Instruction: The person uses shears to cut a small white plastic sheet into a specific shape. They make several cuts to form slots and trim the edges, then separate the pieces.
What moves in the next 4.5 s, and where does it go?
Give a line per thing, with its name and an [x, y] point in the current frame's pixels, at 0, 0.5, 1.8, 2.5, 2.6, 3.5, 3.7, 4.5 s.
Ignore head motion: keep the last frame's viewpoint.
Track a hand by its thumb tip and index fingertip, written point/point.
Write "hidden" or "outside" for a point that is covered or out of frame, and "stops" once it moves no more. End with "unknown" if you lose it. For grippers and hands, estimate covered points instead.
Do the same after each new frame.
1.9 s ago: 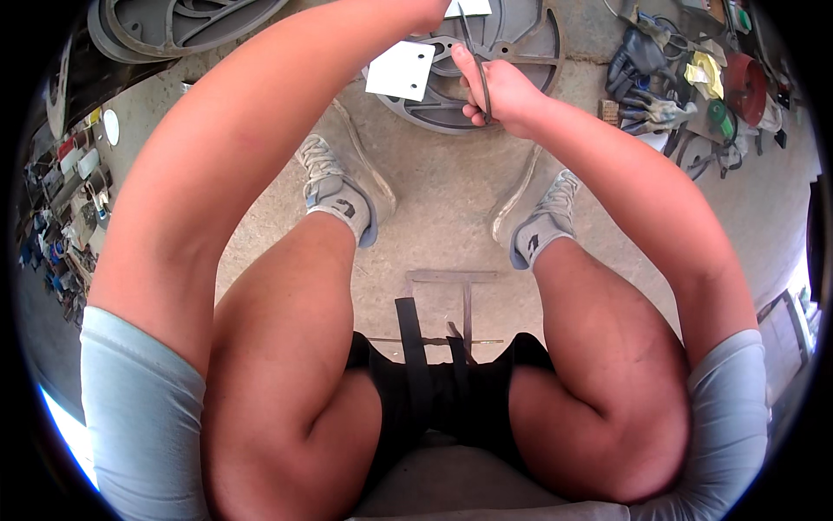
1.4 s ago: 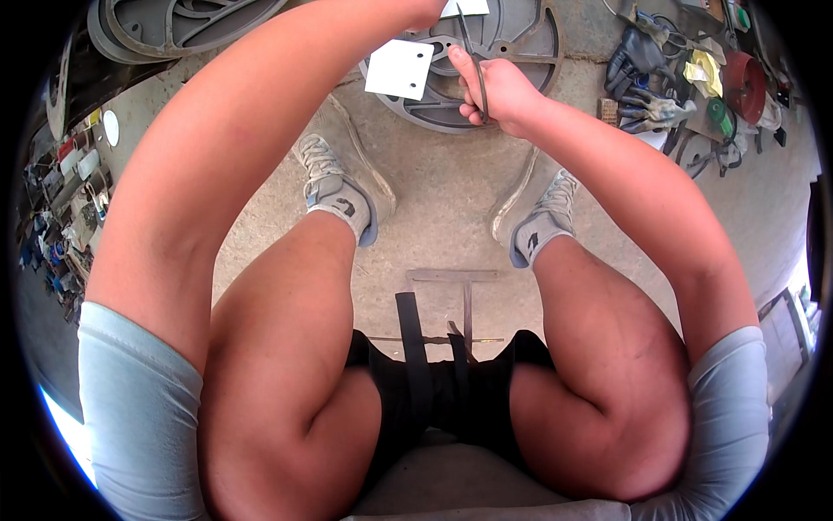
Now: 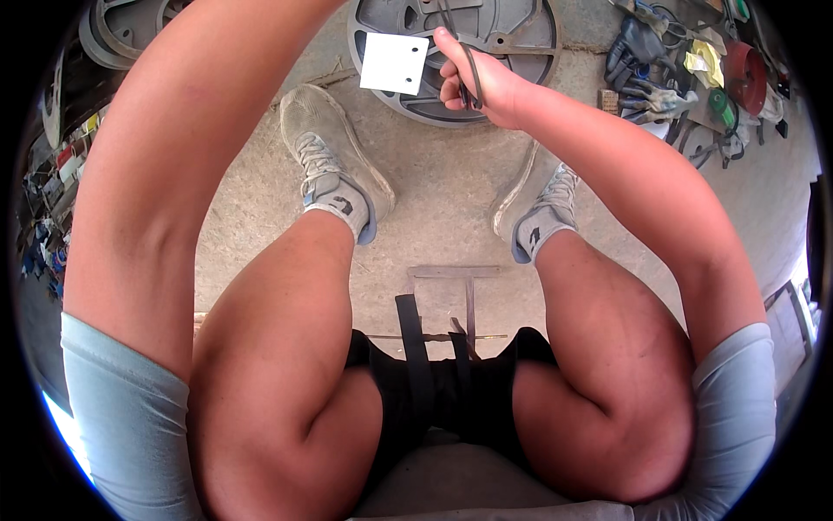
dark metal shears: [459, 48] [456, 47] [453, 55] [453, 51] [454, 49] hidden hidden outside

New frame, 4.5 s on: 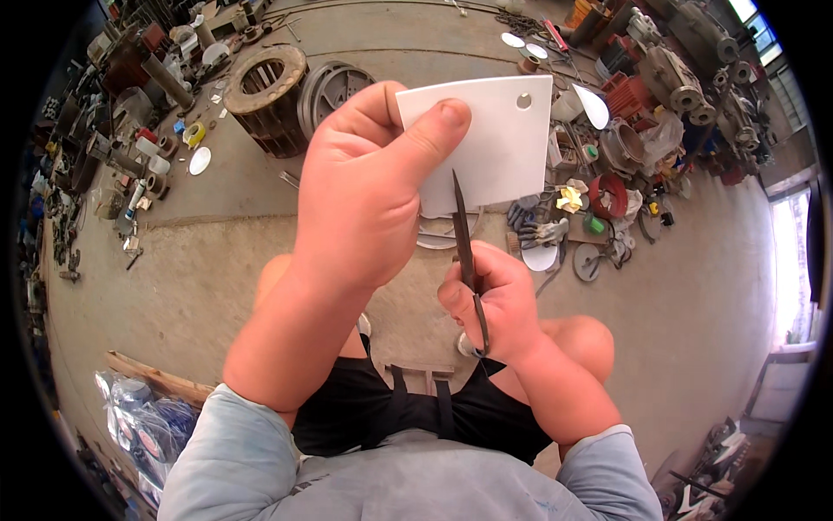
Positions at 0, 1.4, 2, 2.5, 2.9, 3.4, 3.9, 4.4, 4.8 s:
white plastic sheet with two holes: [479, 146] [466, 143] [463, 151] [463, 155] [472, 163] [472, 166] [468, 163] [431, 130] [429, 130]
left hand: [452, 97]/[454, 114] [411, 76]/[408, 106] [418, 89]/[407, 119] [424, 89]/[407, 122] [436, 95]/[420, 129] [434, 95]/[419, 127] [418, 95]/[406, 125] [366, 75]/[369, 99] [360, 76]/[366, 101]

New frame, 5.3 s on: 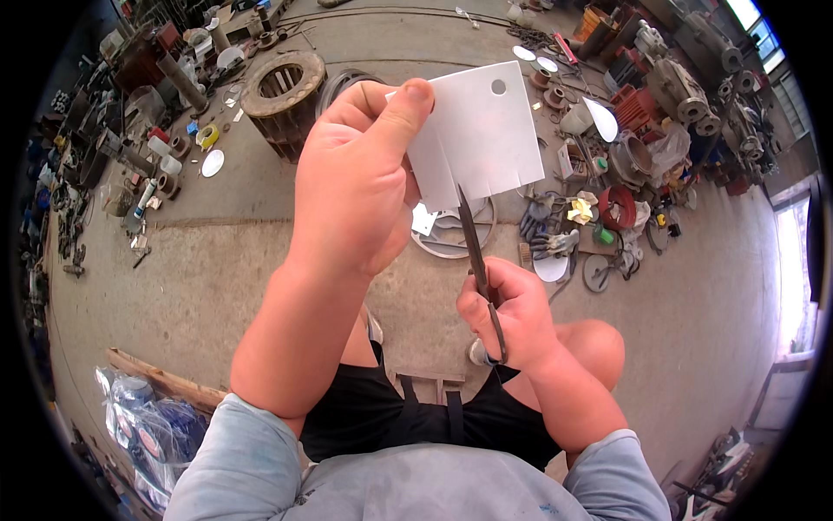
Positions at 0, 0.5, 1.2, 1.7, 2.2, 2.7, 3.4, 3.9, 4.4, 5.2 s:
dark metal shears: [479, 274] [479, 276] [477, 274] [477, 273] [475, 271] [478, 271] [477, 268] [481, 261] [482, 256] [515, 214]
white plastic sheet with two holes: [472, 134] [474, 137] [471, 135] [469, 133] [466, 135] [472, 142] [479, 150] [485, 157] [486, 161] [479, 167]
left hand: [409, 79]/[408, 105] [411, 83]/[413, 109] [409, 83]/[409, 107] [408, 82]/[408, 105] [409, 80]/[408, 105] [418, 89]/[414, 112] [437, 93]/[425, 118] [448, 102]/[432, 124] [446, 106]/[431, 126] [459, 127]/[452, 142]
right hand: [448, 302]/[482, 308] [454, 301]/[472, 304] [453, 298]/[473, 303] [454, 298]/[472, 304] [451, 299]/[474, 304] [448, 298]/[476, 308] [449, 292]/[479, 313] [452, 284]/[478, 306] [450, 280]/[476, 299] [466, 240]/[497, 229]

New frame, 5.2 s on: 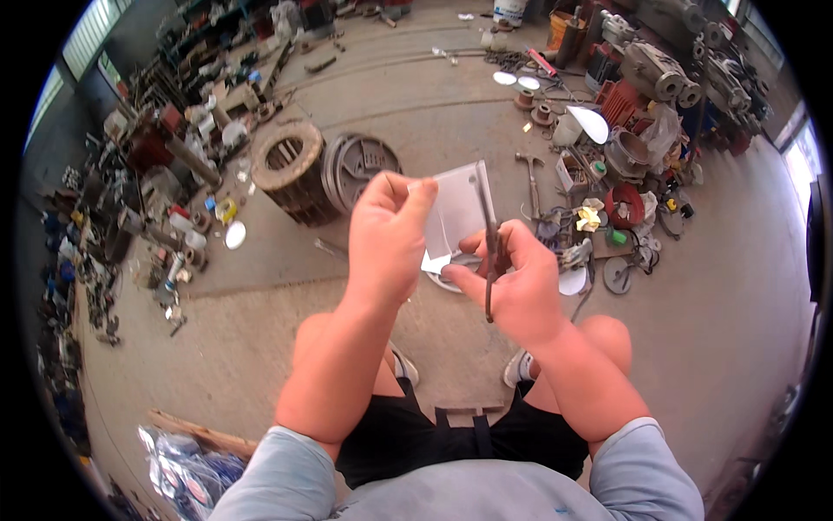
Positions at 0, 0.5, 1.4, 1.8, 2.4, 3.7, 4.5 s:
dark metal shears: [492, 241] [528, 207] [520, 249] [638, 193] [458, 316] [469, 297] [466, 289]
white plastic sheet with two holes: [452, 208] [492, 254] [490, 271] [488, 251] [402, 208] [402, 222] [404, 224]
left hand: [428, 179]/[426, 192] [474, 218]/[478, 211] [497, 278]/[497, 256] [484, 257]/[478, 247] [374, 206]/[389, 195] [376, 208]/[386, 201] [377, 209]/[386, 201]
right hand: [453, 271]/[480, 256] [499, 221]/[516, 218] [506, 271]/[525, 244] [582, 206]/[603, 202] [434, 330]/[453, 340] [440, 321]/[473, 329] [436, 312]/[466, 317]

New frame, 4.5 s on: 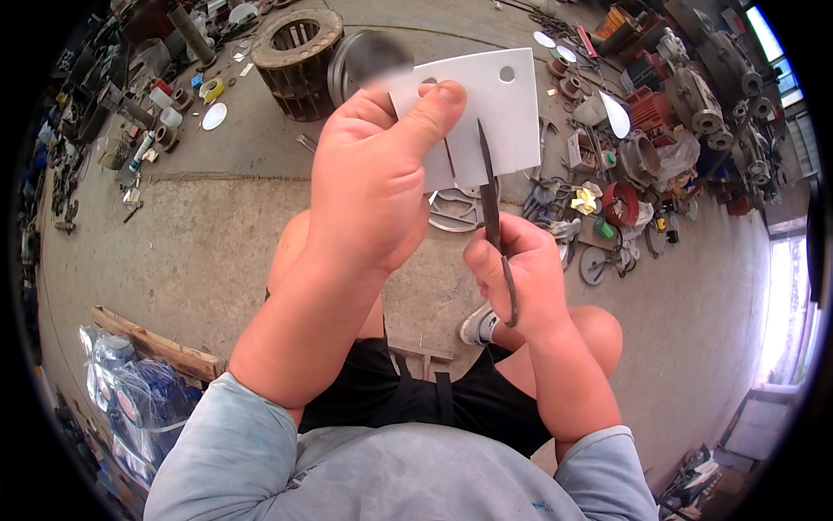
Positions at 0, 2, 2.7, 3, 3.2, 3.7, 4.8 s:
dark metal shears: [493, 228] [486, 244] [486, 236] [485, 235] [485, 235] [485, 230] [491, 219]
white plastic sheet with two holes: [470, 117] [435, 86] [439, 87] [438, 86] [435, 84] [440, 87] [463, 103]
left hand: [443, 85]/[453, 82] [417, 91]/[439, 77] [421, 89]/[439, 76] [418, 87]/[437, 74] [419, 85]/[437, 71] [429, 91]/[444, 76] [454, 108]/[464, 91]
right hand: [453, 245]/[480, 262] [457, 264]/[491, 284] [455, 257]/[493, 278] [453, 258]/[493, 280] [452, 259]/[486, 279] [453, 254]/[480, 273] [458, 238]/[480, 263]

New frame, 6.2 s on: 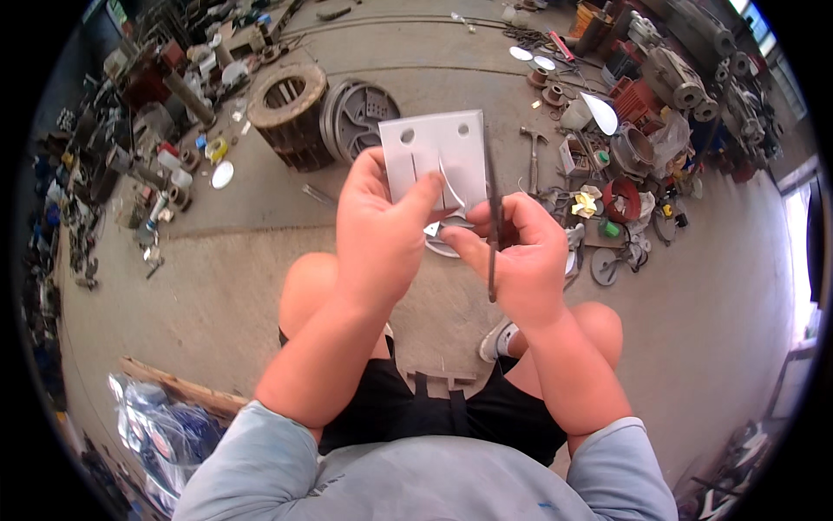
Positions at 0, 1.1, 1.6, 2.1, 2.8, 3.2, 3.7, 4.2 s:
dark metal shears: [493, 219] [482, 278] [481, 257] [482, 251] [483, 240] stops
white plastic sheet with two holes: [435, 160] [424, 146] [426, 144] [420, 145] [418, 143] [422, 145] [421, 145] [426, 153]
left hand: [432, 169]/[422, 153] [421, 147]/[405, 130] [424, 147]/[406, 132] [439, 159]/[404, 126] [442, 163]/[412, 127] [444, 165]/[416, 130] [446, 166]/[413, 129] [449, 172]/[421, 137]
right hand: [449, 237]/[480, 233] [458, 294]/[470, 304] [460, 268]/[463, 288] [457, 267]/[467, 280] [453, 258]/[469, 268] [455, 260]/[465, 271] [452, 259]/[463, 267] [454, 255]/[464, 264]

